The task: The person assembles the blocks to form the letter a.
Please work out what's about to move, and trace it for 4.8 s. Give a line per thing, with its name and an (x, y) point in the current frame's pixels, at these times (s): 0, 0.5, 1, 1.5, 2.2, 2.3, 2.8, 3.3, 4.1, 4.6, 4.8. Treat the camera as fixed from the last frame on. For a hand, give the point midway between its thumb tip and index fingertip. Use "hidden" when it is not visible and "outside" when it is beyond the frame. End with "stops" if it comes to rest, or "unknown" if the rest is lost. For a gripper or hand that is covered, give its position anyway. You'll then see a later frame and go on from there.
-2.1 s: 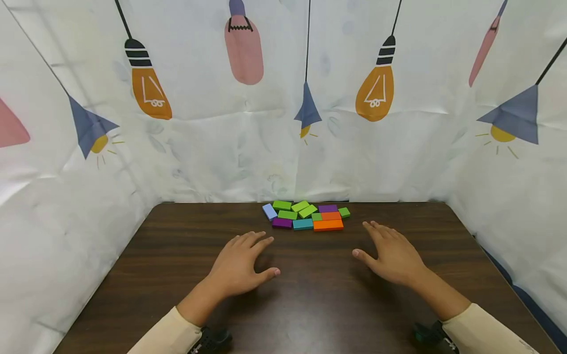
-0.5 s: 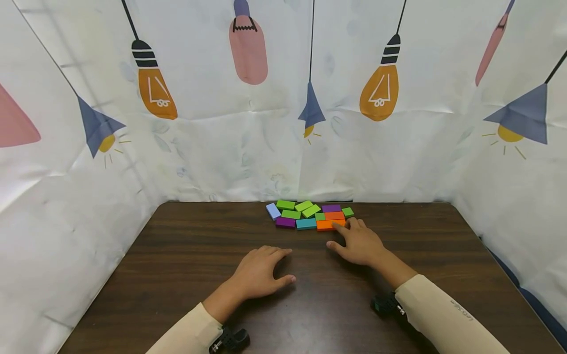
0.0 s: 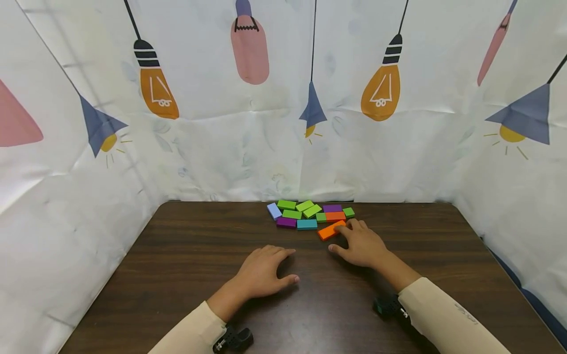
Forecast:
small green square block: (349, 211) (349, 211) (349, 211) (349, 211) (349, 211) (349, 211) (349, 211) (349, 214) (352, 217) (355, 219) (356, 221)
left hand: (288, 267) (290, 267) (293, 265) (304, 258) (319, 255) stops
right hand: (324, 241) (324, 245) (322, 247) (319, 247) (318, 247) (319, 247) (327, 235) (341, 218) (350, 220) (350, 223) (351, 226)

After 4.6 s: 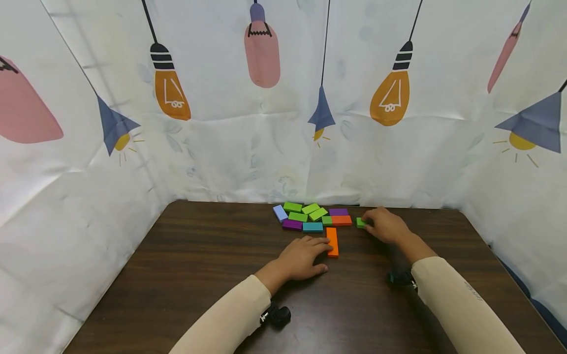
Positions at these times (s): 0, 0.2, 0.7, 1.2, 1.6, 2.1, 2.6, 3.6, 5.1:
small green square block: (361, 222) (362, 225) (359, 238) (350, 251) (343, 259) (337, 262) stops
left hand: (323, 261) (323, 261) (323, 260) (323, 260) (324, 260) (323, 260) (324, 261) (324, 260) (307, 238)
right hand: (357, 227) (357, 229) (354, 243) (344, 258) (336, 266) (330, 270) (329, 270) (324, 252) (324, 252)

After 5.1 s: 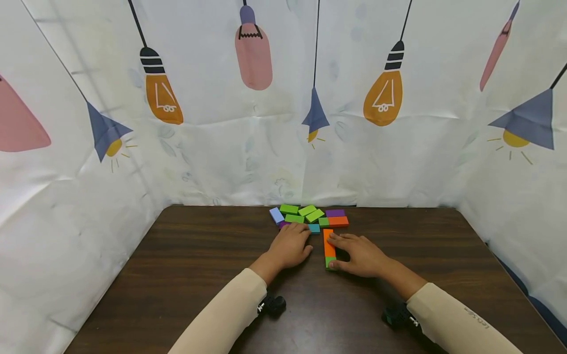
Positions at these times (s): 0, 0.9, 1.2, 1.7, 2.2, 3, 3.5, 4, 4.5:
left hand: (304, 241) (308, 243) (306, 241) (291, 232) (290, 234) (289, 238) (291, 239) (289, 237) (285, 241)

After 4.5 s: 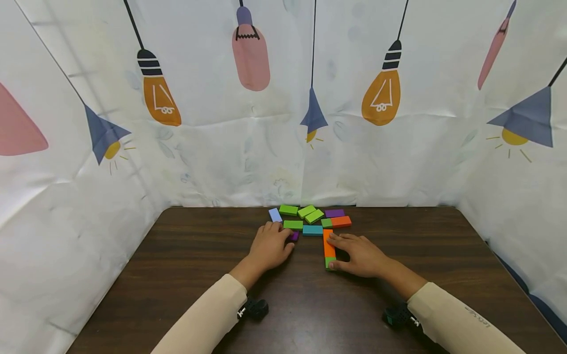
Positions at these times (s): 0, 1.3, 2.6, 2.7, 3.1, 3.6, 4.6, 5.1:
dark purple block: (290, 236) (288, 251) (325, 283) (326, 285) (327, 287) (327, 287) (331, 282) (332, 281)
left hand: (285, 242) (281, 254) (317, 290) (318, 290) (320, 292) (318, 292) (321, 288) (322, 288)

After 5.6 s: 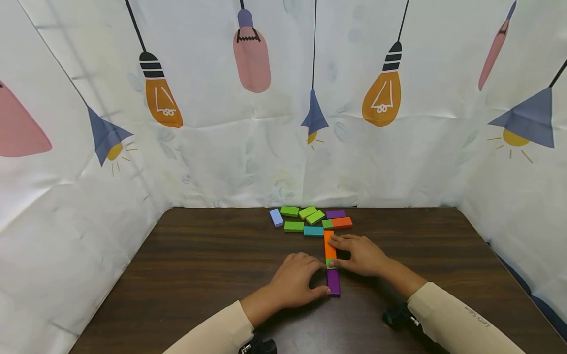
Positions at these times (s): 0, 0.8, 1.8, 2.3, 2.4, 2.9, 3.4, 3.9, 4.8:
light blue block: (276, 217) (276, 217) (276, 217) (276, 219) (275, 220) (268, 227) (267, 232) (273, 240) (293, 255)
left hand: (320, 282) (276, 238) (266, 229) (267, 230) (267, 231) (263, 234) (260, 236) (265, 244) (287, 260)

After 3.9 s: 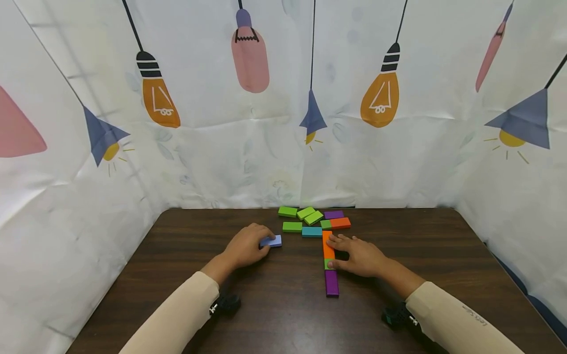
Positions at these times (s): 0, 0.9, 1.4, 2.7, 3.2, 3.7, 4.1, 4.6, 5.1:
light blue block: (271, 241) (292, 256) (300, 260) (312, 264) stops
left hand: (263, 245) (285, 260) (293, 264) (306, 269) (306, 269) (301, 252) (289, 233) (285, 226) (286, 223)

